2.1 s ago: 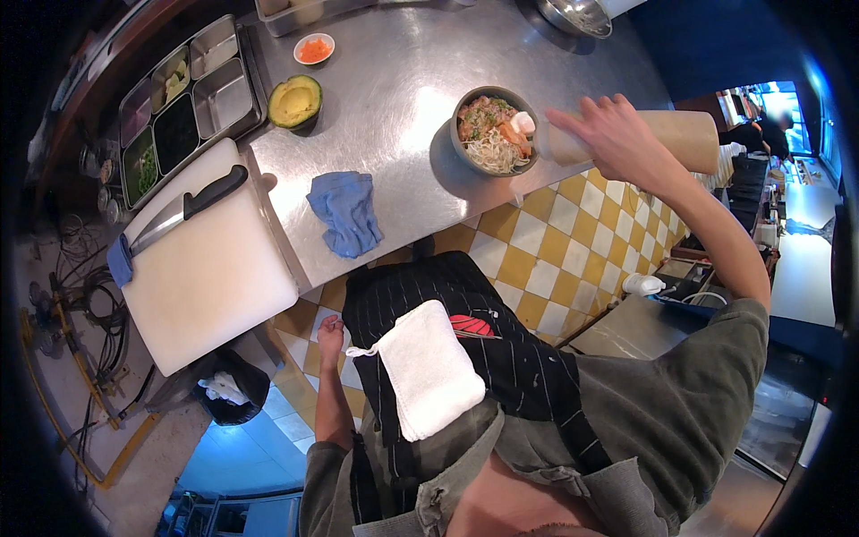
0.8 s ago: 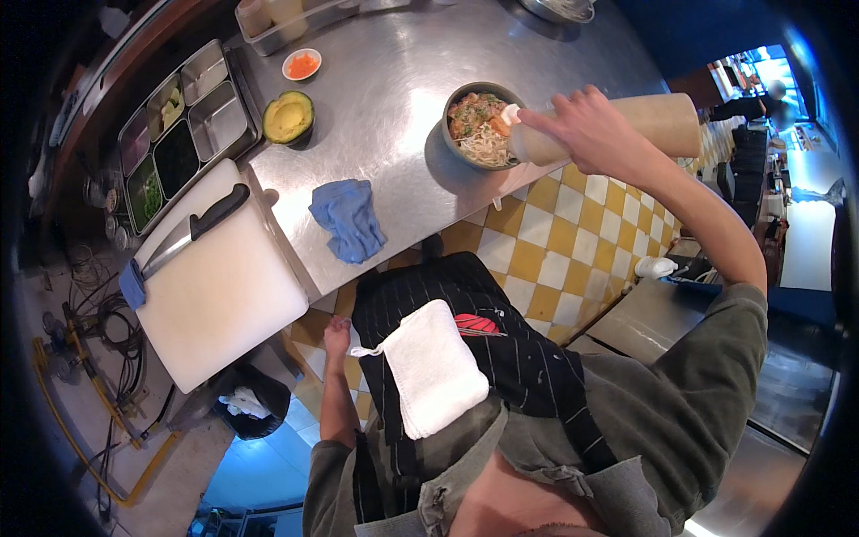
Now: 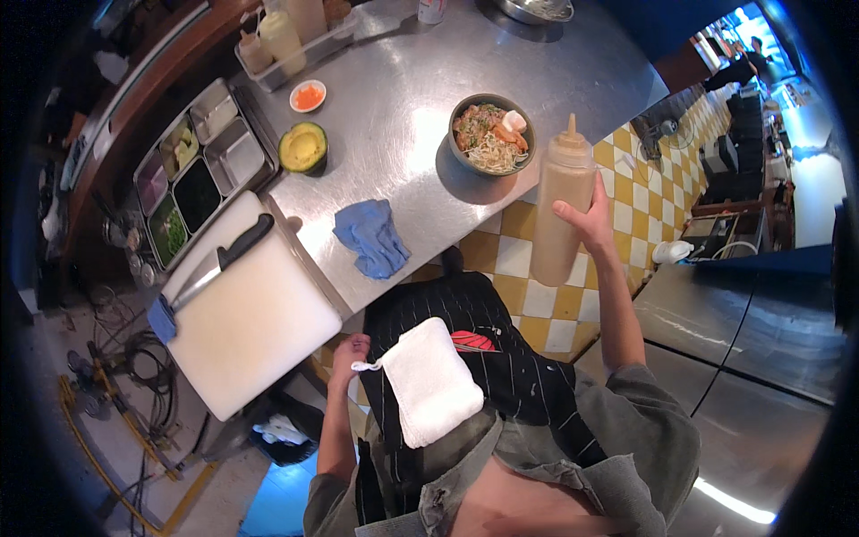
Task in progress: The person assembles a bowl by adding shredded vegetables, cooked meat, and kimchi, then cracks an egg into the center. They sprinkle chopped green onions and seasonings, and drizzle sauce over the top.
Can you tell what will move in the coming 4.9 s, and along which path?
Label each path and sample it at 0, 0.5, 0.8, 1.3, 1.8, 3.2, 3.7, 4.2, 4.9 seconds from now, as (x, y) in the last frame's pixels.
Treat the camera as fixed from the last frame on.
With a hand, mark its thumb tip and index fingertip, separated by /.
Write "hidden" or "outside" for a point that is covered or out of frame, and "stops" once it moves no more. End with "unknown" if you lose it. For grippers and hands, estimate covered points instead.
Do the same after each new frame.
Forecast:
large squeeze bottle of tan sauce: (562, 208) (367, 112) (355, 105) (355, 105) (355, 105) (355, 105) (355, 105) (281, 29) (199, 11)
dark bowl of vegetables, meat and egg: (491, 136) (491, 136) (494, 135) (481, 157) (518, 144) outside stops
left hand: (365, 344)/(366, 338) (384, 322)/(381, 319) (373, 329)/(367, 322) (361, 331)/(355, 324) (354, 351)/(348, 349) (469, 328)/(467, 337) (454, 320)/(447, 323) (411, 342)/(412, 342) (397, 388)/(395, 387)
right hand: (557, 207)/(574, 159) (348, 140)/(397, 73) (531, 120)/(537, 110) (507, 188)/(500, 174) (545, 174)/(530, 163) outside (411, 66)/(357, 10) (254, 10)/outside (182, 16)/outside

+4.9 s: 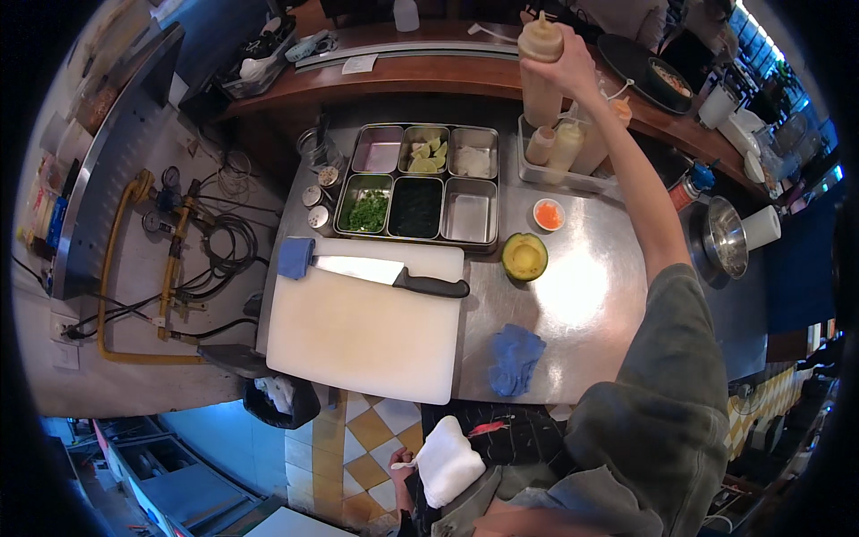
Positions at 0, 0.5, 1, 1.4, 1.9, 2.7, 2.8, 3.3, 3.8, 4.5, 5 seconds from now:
large squeeze bottle of tan sauce: (542, 74) (555, 110) stops
seasoning shaker with perforated lid: (313, 196) (313, 196) (339, 197) (333, 193) (335, 192) (331, 189) (331, 189) (331, 189) (331, 189) hidden hidden
crumpled blue cloth: (514, 360) (514, 360) (514, 360) (514, 360) (514, 360) (514, 360) (514, 360) (514, 360) (508, 339) (473, 329) (489, 346)
left hand: (408, 450)/(406, 448) (276, 273)/(276, 265) (338, 216)/(339, 190) (340, 215)/(339, 188) (340, 216)/(343, 187) (326, 219)/(327, 192) (325, 231)/(330, 204) (280, 263)/(277, 251) (290, 304)/(287, 299) (456, 336)/(462, 325) (632, 333)/(637, 315)
right hand: (526, 61)/(553, 25) (500, 95)/(532, 68) (347, 188)/(347, 157) (330, 202)/(346, 190) (327, 200)/(350, 190) (334, 213)/(356, 187) (333, 230)/(347, 200) (366, 335)/(352, 319) (499, 375)/(517, 353) (612, 471)/(614, 467) (651, 418)/(653, 410)

